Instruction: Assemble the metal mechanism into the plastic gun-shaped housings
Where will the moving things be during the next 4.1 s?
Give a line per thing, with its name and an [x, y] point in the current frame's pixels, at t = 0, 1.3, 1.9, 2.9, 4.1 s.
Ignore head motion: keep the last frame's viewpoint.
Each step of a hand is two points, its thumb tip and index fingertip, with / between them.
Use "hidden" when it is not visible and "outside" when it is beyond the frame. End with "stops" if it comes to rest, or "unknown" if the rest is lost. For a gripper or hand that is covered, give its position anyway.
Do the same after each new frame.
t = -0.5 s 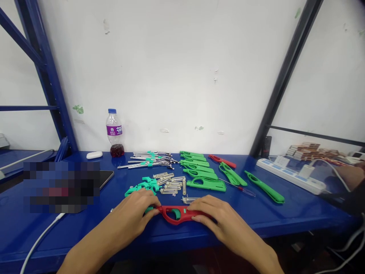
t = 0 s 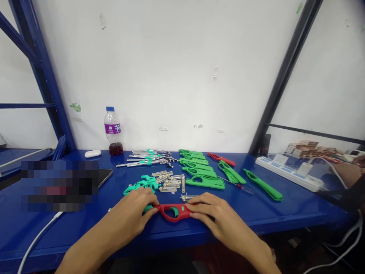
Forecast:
red gun-shaped lighter housing with metal nozzle: [181, 212] [191, 211] [196, 213] [191, 208] [198, 203]
left hand: [157, 207]/[158, 210] [164, 205]/[168, 204] [167, 207]/[171, 212] [169, 208]/[174, 211] [176, 202]/[181, 198]
right hand: [192, 214]/[183, 211] [196, 217]/[188, 199] [200, 217]/[190, 203] [202, 212]/[196, 204] [208, 198]/[200, 196]

